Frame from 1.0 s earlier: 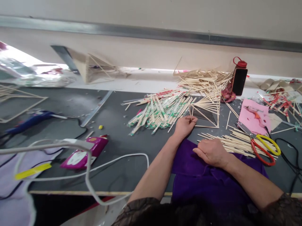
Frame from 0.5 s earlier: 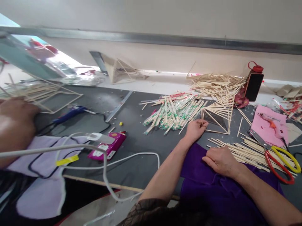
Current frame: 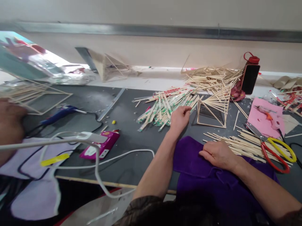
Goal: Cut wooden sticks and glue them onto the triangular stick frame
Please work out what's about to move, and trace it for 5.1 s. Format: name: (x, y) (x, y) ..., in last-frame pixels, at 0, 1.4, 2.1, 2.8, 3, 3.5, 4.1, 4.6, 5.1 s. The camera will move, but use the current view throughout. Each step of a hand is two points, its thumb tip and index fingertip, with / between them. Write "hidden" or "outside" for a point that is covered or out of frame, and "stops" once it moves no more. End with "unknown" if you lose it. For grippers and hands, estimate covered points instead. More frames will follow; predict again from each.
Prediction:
triangular wooden stick frame: (213, 110) (212, 108) (211, 111) (213, 112) (211, 110) (211, 107) (207, 108) (200, 120) (203, 120)
left hand: (188, 112)/(192, 109) (189, 111)/(190, 110) (191, 109)/(192, 108) (192, 109)/(193, 109) (191, 108)/(193, 107) (196, 115)/(192, 99) (186, 108)/(187, 107) (182, 103)/(182, 103) (184, 104)/(185, 104)
right hand: (199, 153)/(206, 155) (199, 154)/(204, 155) (199, 158)/(205, 160) (200, 157)/(206, 160) (199, 158)/(206, 161) (196, 161)/(205, 162) (198, 153)/(208, 160) (199, 157)/(206, 163) (209, 142)/(206, 140)

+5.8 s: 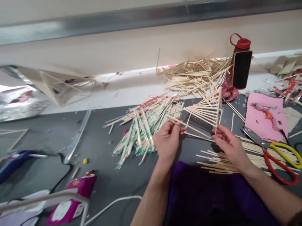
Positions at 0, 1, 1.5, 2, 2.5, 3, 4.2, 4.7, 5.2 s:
left hand: (179, 123)/(181, 120) (185, 119)/(183, 112) (185, 117)/(185, 113) (185, 117)/(185, 113) (185, 117)/(185, 114) (186, 116)/(188, 113) stops
right hand: (215, 138)/(214, 126) (217, 141)/(217, 131) (217, 142)/(217, 131) (217, 142)/(216, 131) (217, 141)/(215, 130) (222, 129)/(216, 127) (223, 125)/(218, 130) (223, 125)/(219, 131) (224, 128)/(217, 127)

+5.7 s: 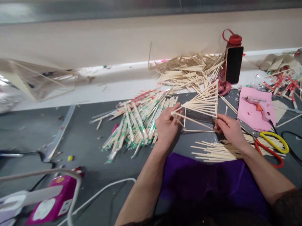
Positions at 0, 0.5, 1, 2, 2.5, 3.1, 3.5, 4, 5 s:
thin wooden stick: (226, 111) (226, 111) (226, 111) (226, 111) (226, 111) (225, 108) (242, 116) (209, 146) (212, 146)
left hand: (181, 111)/(182, 107) (183, 133)/(183, 135) (198, 142)/(198, 144) (198, 140)/(198, 143) (200, 142)/(199, 144) (199, 144)/(199, 146) (198, 144)/(198, 146) (204, 145)/(205, 142) (199, 144)/(199, 148)
right hand: (218, 121)/(212, 119) (227, 125)/(222, 128) (204, 155)/(204, 154) (202, 152)/(204, 150) (233, 117)/(230, 118) (227, 113)/(229, 113) (240, 114)/(242, 118) (218, 150)/(219, 155) (226, 151)/(227, 156)

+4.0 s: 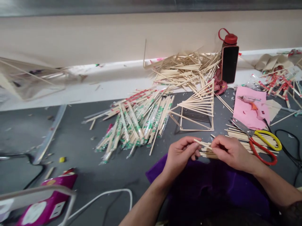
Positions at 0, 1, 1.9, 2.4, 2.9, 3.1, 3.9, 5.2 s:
thin wooden stick: (205, 145) (208, 145) (199, 114) (196, 116) (236, 110) (228, 118) (231, 128) (221, 114)
left hand: (199, 144)/(201, 141) (194, 143)/(194, 148) (166, 120)/(158, 105) unknown
right hand: (213, 149)/(214, 153) (221, 150)/(222, 155) (218, 122)/(214, 124) (214, 120)/(209, 122) (246, 120)/(243, 117) (242, 128)/(239, 126) (235, 138)/(237, 141) (239, 150)/(237, 152)

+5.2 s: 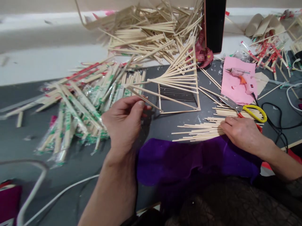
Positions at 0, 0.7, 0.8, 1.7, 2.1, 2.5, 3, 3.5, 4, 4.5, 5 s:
triangular wooden stick frame: (176, 85) (176, 84) (176, 84) (172, 79) (172, 78) (172, 80) (175, 82) (175, 80) (175, 81) (172, 79) (169, 80)
wooden stick with thick end: hidden (214, 76) (207, 69) (173, 93) (172, 92) (173, 93) (175, 95) (175, 96) (174, 96) (171, 94) (169, 93)
left hand: (143, 103)/(146, 99) (126, 98)/(123, 90) (124, 96)/(118, 85) (144, 90)/(138, 78) (145, 88)/(142, 82) (145, 88)/(144, 84) (146, 87)/(143, 83) (146, 86)/(144, 82) (146, 87)/(144, 83) (146, 87)/(146, 84) (147, 87)/(149, 83)
right hand: (227, 127)/(225, 130) (222, 100)/(220, 102) (220, 96)/(217, 98) (197, 101)/(190, 102) (196, 101)/(190, 102) (196, 99)/(195, 104) (204, 100)/(203, 103) (200, 105)/(199, 109) (200, 105)/(200, 108) (190, 103)/(190, 109) (190, 102)/(190, 108)

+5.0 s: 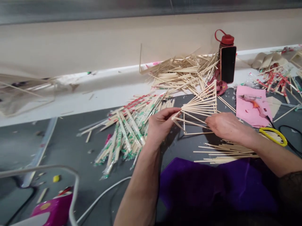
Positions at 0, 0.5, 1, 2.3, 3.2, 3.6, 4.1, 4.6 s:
wooden stick with thick end: (194, 117) (191, 123) (192, 122) (193, 123) (197, 154) (197, 151) (203, 148) (212, 140)
left hand: (181, 113)/(181, 110) (181, 114)/(181, 110) (182, 113)/(178, 107) (179, 115)/(177, 106) (177, 115)/(177, 111) (177, 114)/(176, 111) (148, 105)/(146, 100) (213, 141)/(213, 136)
right hand: (212, 124)/(211, 129) (212, 129)/(206, 134) (209, 132)/(203, 133) (219, 123)/(213, 127) (215, 159)/(209, 163) (217, 158)/(209, 160) (219, 151)/(216, 150) (220, 151)/(220, 155)

